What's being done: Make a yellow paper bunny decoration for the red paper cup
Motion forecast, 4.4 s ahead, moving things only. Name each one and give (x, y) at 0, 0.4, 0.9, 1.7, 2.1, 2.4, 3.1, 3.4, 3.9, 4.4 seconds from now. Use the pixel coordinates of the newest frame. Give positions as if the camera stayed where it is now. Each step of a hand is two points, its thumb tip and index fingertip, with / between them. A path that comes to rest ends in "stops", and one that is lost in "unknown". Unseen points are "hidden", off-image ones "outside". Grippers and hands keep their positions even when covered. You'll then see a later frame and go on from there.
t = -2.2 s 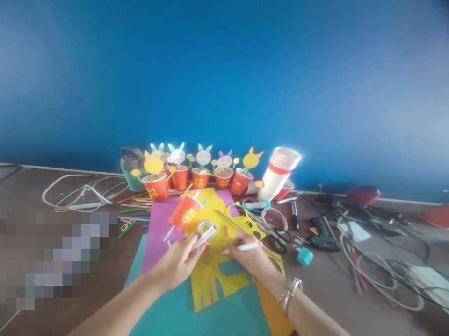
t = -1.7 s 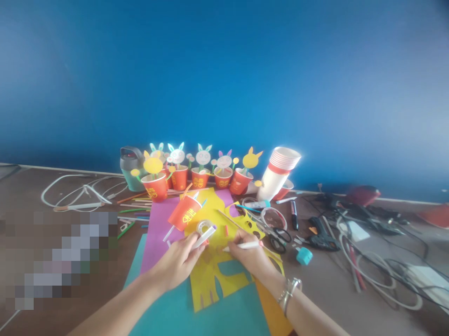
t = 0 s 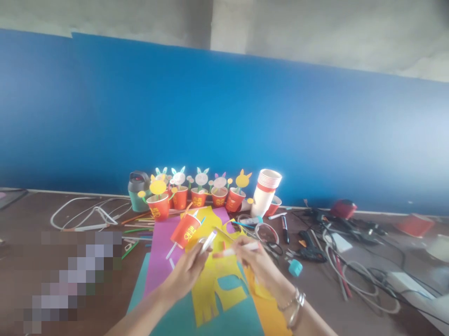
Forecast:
black-handled scissors: (268, 249) (268, 249) (268, 249) (265, 248) (261, 248) (261, 249) (263, 259) (263, 267) (257, 263) (248, 267)
yellow paper sheet with cutouts: (217, 261) (217, 261) (217, 261) (217, 261) (218, 261) (217, 262) (217, 260) (217, 259) (215, 255) (210, 255)
white marker with red tip: (237, 250) (228, 258) (242, 227) hidden hidden hidden hidden hidden hidden hidden
white marker with purple end: (208, 243) (211, 258) hidden hidden hidden hidden hidden hidden hidden hidden
left hand: (209, 253)/(211, 259) (213, 266)/(213, 268) (199, 253)/(203, 244) (196, 260)/(210, 256) (196, 273)/(203, 271) (190, 332)/(195, 306) (213, 328)/(218, 296) (209, 311)/(218, 304) (203, 304)/(217, 296) (210, 286)/(217, 289)
right hand: (233, 244)/(236, 253) (216, 259)/(214, 255) (245, 241)/(234, 231) (273, 253)/(267, 247) (271, 257)/(265, 245) (274, 259)/(265, 247) (261, 260)/(248, 245) (266, 277)/(261, 273) (260, 267)/(261, 273) (247, 268)/(248, 280)

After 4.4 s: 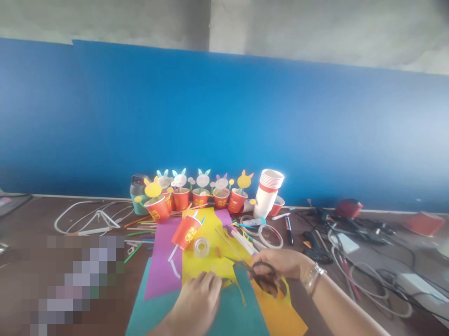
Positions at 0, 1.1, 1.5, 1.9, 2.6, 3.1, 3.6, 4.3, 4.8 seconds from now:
black-handled scissors: (251, 270) (245, 263) (246, 258) (242, 252) (239, 250) (238, 249) (237, 245) (230, 249) (231, 248)
left hand: (213, 290)/(220, 292) (204, 293)/(219, 289) (205, 296)/(219, 291) (209, 301)/(218, 297) (205, 298)/(211, 289) (206, 306)/(211, 290) (202, 301)/(214, 277) (201, 308)/(213, 284) (206, 305)/(215, 283)
right hand: (250, 271)/(252, 283) (246, 267)/(247, 273) (247, 263)/(246, 268) (249, 257)/(244, 257) (249, 255)/(243, 255) (247, 254)/(241, 254) (248, 251)/(239, 251) (238, 249)/(234, 253) (241, 251)/(235, 253)

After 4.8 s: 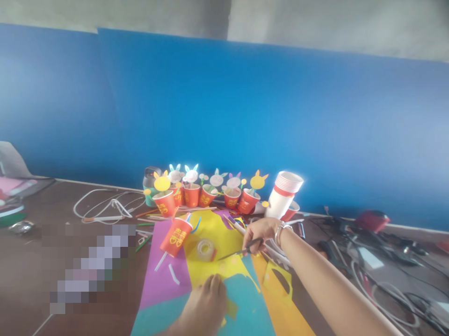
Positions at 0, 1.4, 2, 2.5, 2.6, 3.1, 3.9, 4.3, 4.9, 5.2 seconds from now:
black-handled scissors: (242, 251) (261, 245) (253, 278) (278, 272) (271, 268) (241, 257) (235, 257) (236, 257) (287, 291) (245, 316)
yellow paper sheet with cutouts: (216, 258) (220, 242) (219, 237) (221, 255) (221, 255) (218, 255) (219, 253) (220, 253) (223, 253) (225, 257)
red paper cup with straw limbs: (176, 237) (176, 237) (184, 234) (185, 239) stops
left hand: (212, 304)/(223, 284) (207, 264)/(211, 277) (208, 255)/(210, 259) (191, 304)/(213, 293) (195, 303)/(213, 294) (199, 295)/(214, 294) (200, 293)/(216, 288) (201, 294)/(218, 285) (195, 294)/(215, 290) (202, 292)/(216, 296)
right hand: (252, 254)/(244, 255) (264, 245)/(261, 252) (256, 285)/(255, 290) (289, 281)/(283, 287) (279, 275)/(276, 281) (249, 257)/(247, 264) (239, 259)/(240, 262) (243, 259)/(240, 261) (298, 306)/(287, 306) (256, 332)/(252, 330)

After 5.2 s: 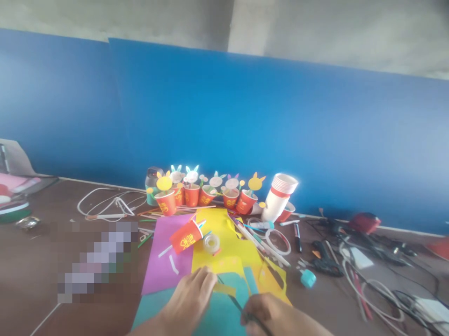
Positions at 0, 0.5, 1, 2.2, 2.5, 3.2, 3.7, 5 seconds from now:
black-handled scissors: (241, 308) (232, 301) (225, 294) (265, 253) (246, 249) (237, 254) stops
yellow paper sheet with cutouts: (223, 253) (224, 253) (224, 252) (227, 245) (225, 243) stops
small yellow paper strip: (224, 289) (226, 294) hidden (232, 304) stops
left hand: (200, 285)/(214, 289) (203, 286)/(214, 294) (208, 288)/(215, 290) (227, 234)/(223, 233) (233, 247)/(230, 242) (234, 244)/(230, 243) (235, 247)/(231, 242) (239, 246)/(237, 252)

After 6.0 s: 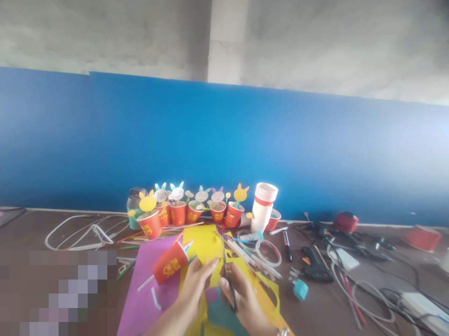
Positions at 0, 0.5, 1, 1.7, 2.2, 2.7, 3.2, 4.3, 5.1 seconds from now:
right hand: (220, 278)/(218, 280) (216, 283)/(218, 281) (216, 282)/(220, 281) (216, 281)/(220, 282) (216, 281)/(221, 283) (216, 283)/(221, 284) (215, 283)/(219, 282) (210, 280)/(213, 279) (212, 281)/(213, 281)

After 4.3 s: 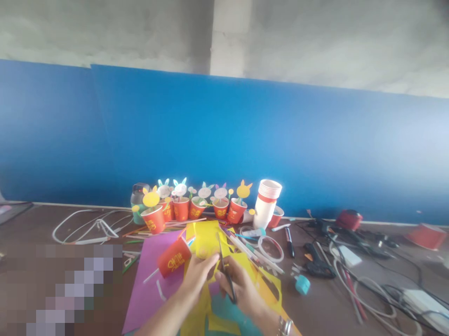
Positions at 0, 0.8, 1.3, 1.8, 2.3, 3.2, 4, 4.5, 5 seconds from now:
left hand: (223, 252)/(222, 258) (221, 256)/(218, 258) (220, 256)/(218, 257) (220, 254)/(216, 260) (219, 250)/(213, 262) (221, 252)/(218, 260) (222, 253)/(220, 260) (223, 253)/(219, 261) (223, 253)/(216, 266)

